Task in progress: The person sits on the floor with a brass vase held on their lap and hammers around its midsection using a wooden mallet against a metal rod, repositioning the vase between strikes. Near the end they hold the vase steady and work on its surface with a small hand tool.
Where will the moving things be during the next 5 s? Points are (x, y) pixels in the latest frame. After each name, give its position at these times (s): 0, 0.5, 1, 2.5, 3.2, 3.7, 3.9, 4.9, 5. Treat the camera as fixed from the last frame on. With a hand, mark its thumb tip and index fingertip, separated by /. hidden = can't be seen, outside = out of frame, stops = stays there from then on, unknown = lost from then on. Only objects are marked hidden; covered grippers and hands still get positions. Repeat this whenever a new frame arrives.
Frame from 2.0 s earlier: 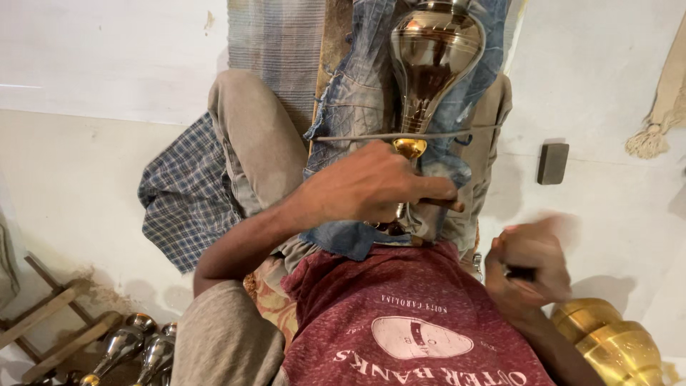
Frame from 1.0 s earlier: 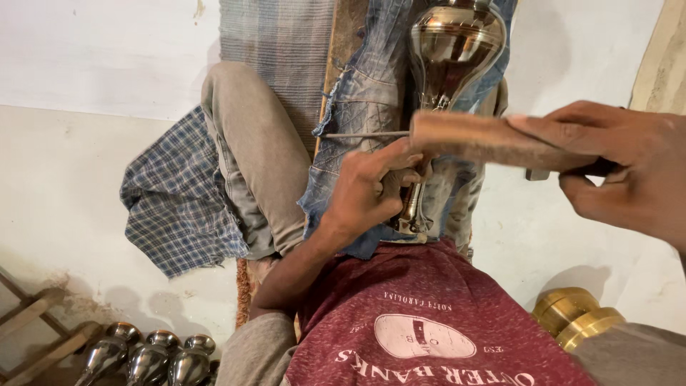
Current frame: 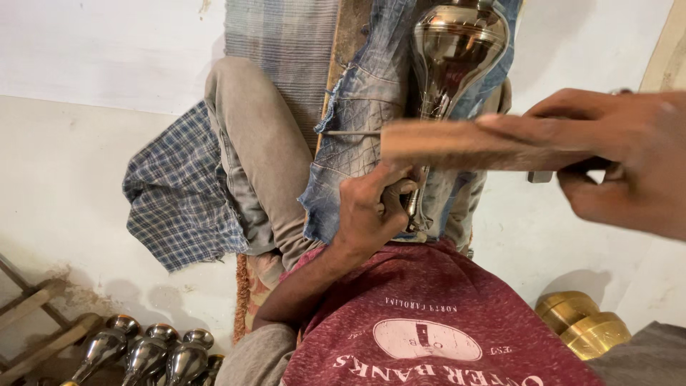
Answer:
wooden mallet stick: (488, 146) (572, 186) (516, 168) (440, 119) (557, 110) (509, 156) (540, 145) (577, 116) (577, 141)
small metal chisel: (422, 173) (435, 186) (424, 163) (389, 169) (418, 166) (421, 167) (422, 168) (387, 143) (406, 151)
left hand: (399, 178)/(416, 147) (404, 192)/(446, 171) (397, 175)/(434, 151) (389, 182)/(387, 160) (391, 182)/(421, 151) (404, 179)/(438, 159) (402, 178)/(429, 155) (402, 163)/(396, 135) (412, 167)/(406, 132)
right hand: (575, 171)/(497, 115) (547, 221)/(554, 181) (521, 214)/(530, 153) (538, 127)/(420, 90) (577, 169)/(571, 94) (573, 196)/(522, 131) (580, 203)/(534, 133) (500, 146)/(532, 105) (490, 159)/(575, 130)

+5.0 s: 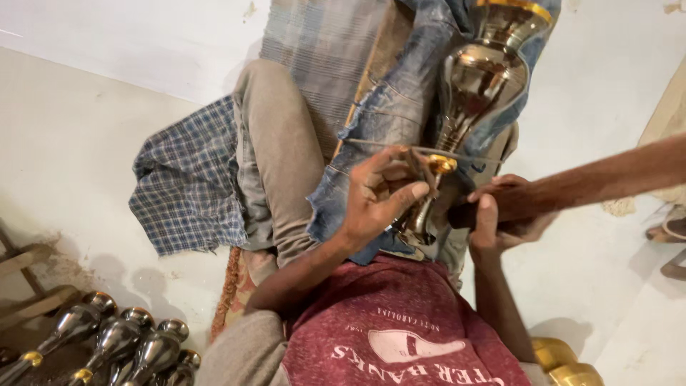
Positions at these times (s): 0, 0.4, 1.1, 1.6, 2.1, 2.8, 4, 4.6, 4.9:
wooden mallet stick: (579, 186) (520, 165) (533, 146) (480, 164) (525, 153) (497, 216) (481, 185) (483, 170) (502, 192)
small metal chisel: (420, 169) (429, 171) (427, 177) (431, 180) (436, 182) (456, 192) hidden (434, 189) (440, 189)
left hand: (423, 186)/(423, 152) (418, 187)/(433, 160) (398, 204)/(429, 160) (401, 197)/(412, 167) (402, 214)/(435, 171) (413, 207)/(446, 186) (399, 221)/(415, 176) (402, 221)/(431, 180) (404, 218)/(431, 182)
right hand: (496, 190)/(578, 175) (485, 213)/(518, 183) (559, 217)/(549, 163) (555, 187)/(508, 149) (527, 208)/(548, 160) (492, 252)/(510, 218) (541, 218)/(519, 179) (513, 219)/(515, 168) (528, 228)/(548, 187)

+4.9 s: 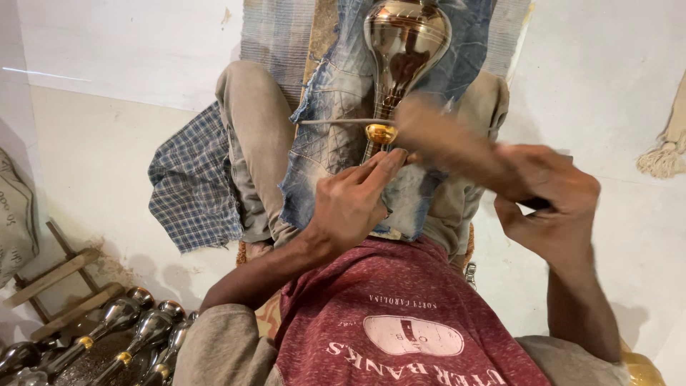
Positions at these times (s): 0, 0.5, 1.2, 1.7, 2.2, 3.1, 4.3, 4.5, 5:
wooden mallet stick: (466, 153) (485, 170) (472, 175) (440, 110) (470, 149) (431, 133) (446, 118) (457, 126) (538, 139)
small metal chisel: (407, 160) (420, 157) (363, 149) (390, 161) (412, 170) hidden (411, 144) (417, 147) (425, 136)
left hand: (376, 193)/(395, 153) (386, 196)/(412, 153) (358, 167)/(367, 139) (365, 193)/(381, 149) (373, 199)/(401, 157) (374, 176)/(385, 139) (383, 174)/(403, 130) (381, 179)/(408, 134) (388, 181)/(416, 124)
right hand: (502, 189)/(510, 140) (497, 208)/(502, 170) (447, 223)/(476, 182) (463, 170)/(471, 110) (491, 199)/(498, 140) (501, 158)/(446, 112) (453, 177)/(475, 118) (479, 184)/(486, 121) (518, 192)/(540, 142)

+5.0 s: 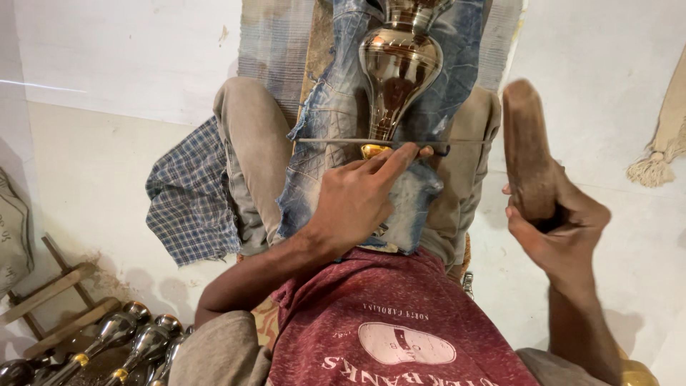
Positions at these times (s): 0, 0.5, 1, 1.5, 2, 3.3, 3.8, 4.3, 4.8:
wooden mallet stick: (530, 155) (478, 191) (465, 194) (447, 147) (458, 120) (514, 117) (471, 166) (503, 206) (358, 267)
small metal chisel: (420, 153) (432, 160) (397, 144) (365, 151) (376, 151) (393, 160) (404, 162) (427, 176) (369, 142)
left hand: (385, 196)/(411, 142) (394, 191)/(427, 151) (390, 162)/(403, 133) (368, 163)/(367, 142) (361, 178)/(368, 131) (374, 199)/(382, 148) (386, 202)/(409, 153) (385, 182)/(417, 163) (367, 163)/(379, 147)
right hand: (512, 206)/(532, 158) (481, 236)/(492, 190) (465, 234)/(483, 191) (446, 195)/(470, 146) (498, 177)/(488, 110) (536, 173)/(551, 108) (506, 206)/(498, 159) (467, 239)/(480, 219) (384, 264)/(388, 232)

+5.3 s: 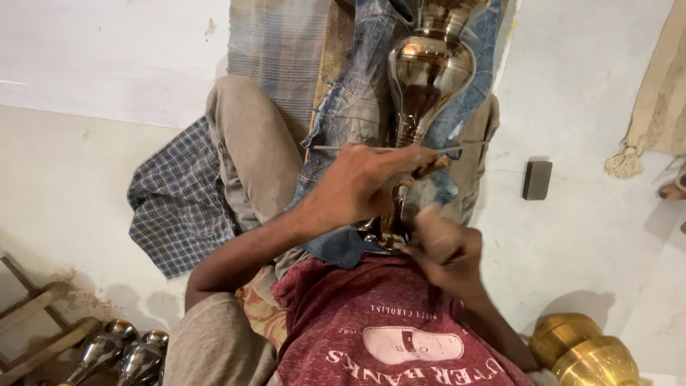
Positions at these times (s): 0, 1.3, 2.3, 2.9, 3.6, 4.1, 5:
wooden mallet stick: (437, 236) (461, 116) (487, 214) (495, 254) (499, 163) (449, 154) (526, 130)
small metal chisel: (431, 167) (391, 163) (436, 181) (433, 206) (408, 176) (409, 174) (411, 170)
left hand: (392, 178)/(433, 156) (381, 172)/(384, 147) (406, 181)/(452, 169) (407, 185)/(441, 194) (375, 192)/(408, 163) (376, 175)/(384, 163) (385, 183)/(414, 158)
right hand: (406, 249)/(418, 239) (544, 148)/(476, 91) (490, 244)/(512, 218) (473, 265)/(494, 249) (524, 221)/(504, 168) (507, 183)/(459, 123) (505, 187)/(519, 135)

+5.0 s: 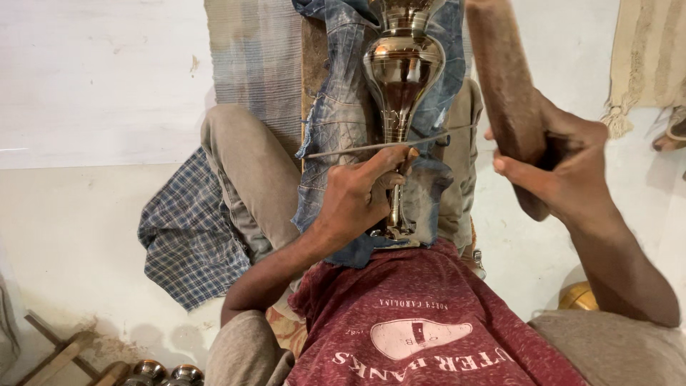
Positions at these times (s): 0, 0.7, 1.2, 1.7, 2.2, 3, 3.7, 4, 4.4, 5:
wooden mallet stick: (509, 102) (490, 202) (500, 236) (521, 144) (431, 127) (475, 160) (545, 204) (456, 240) (414, 274) (471, 152)
small metal chisel: (406, 160) (425, 179) (425, 203) (400, 171) (379, 168) (399, 182) (417, 194) (404, 183) (363, 152) (406, 161)
left hand: (384, 177)/(407, 148) (394, 178)/(436, 167) (405, 182)/(436, 194) (381, 177)/(402, 164) (374, 175)/(375, 156) (382, 183)/(406, 157) (382, 195)/(420, 182) (391, 176)/(408, 170) (372, 165)/(366, 138) (379, 183)/(401, 146)
right hand: (500, 160)/(503, 107) (502, 229)/(515, 197) (507, 262)/(526, 243) (525, 201)/(518, 139) (506, 137)/(443, 105) (526, 185)/(497, 141) (533, 236)/(561, 191) (500, 241)/(482, 229) (418, 246)/(422, 227) (458, 193)/(472, 155)

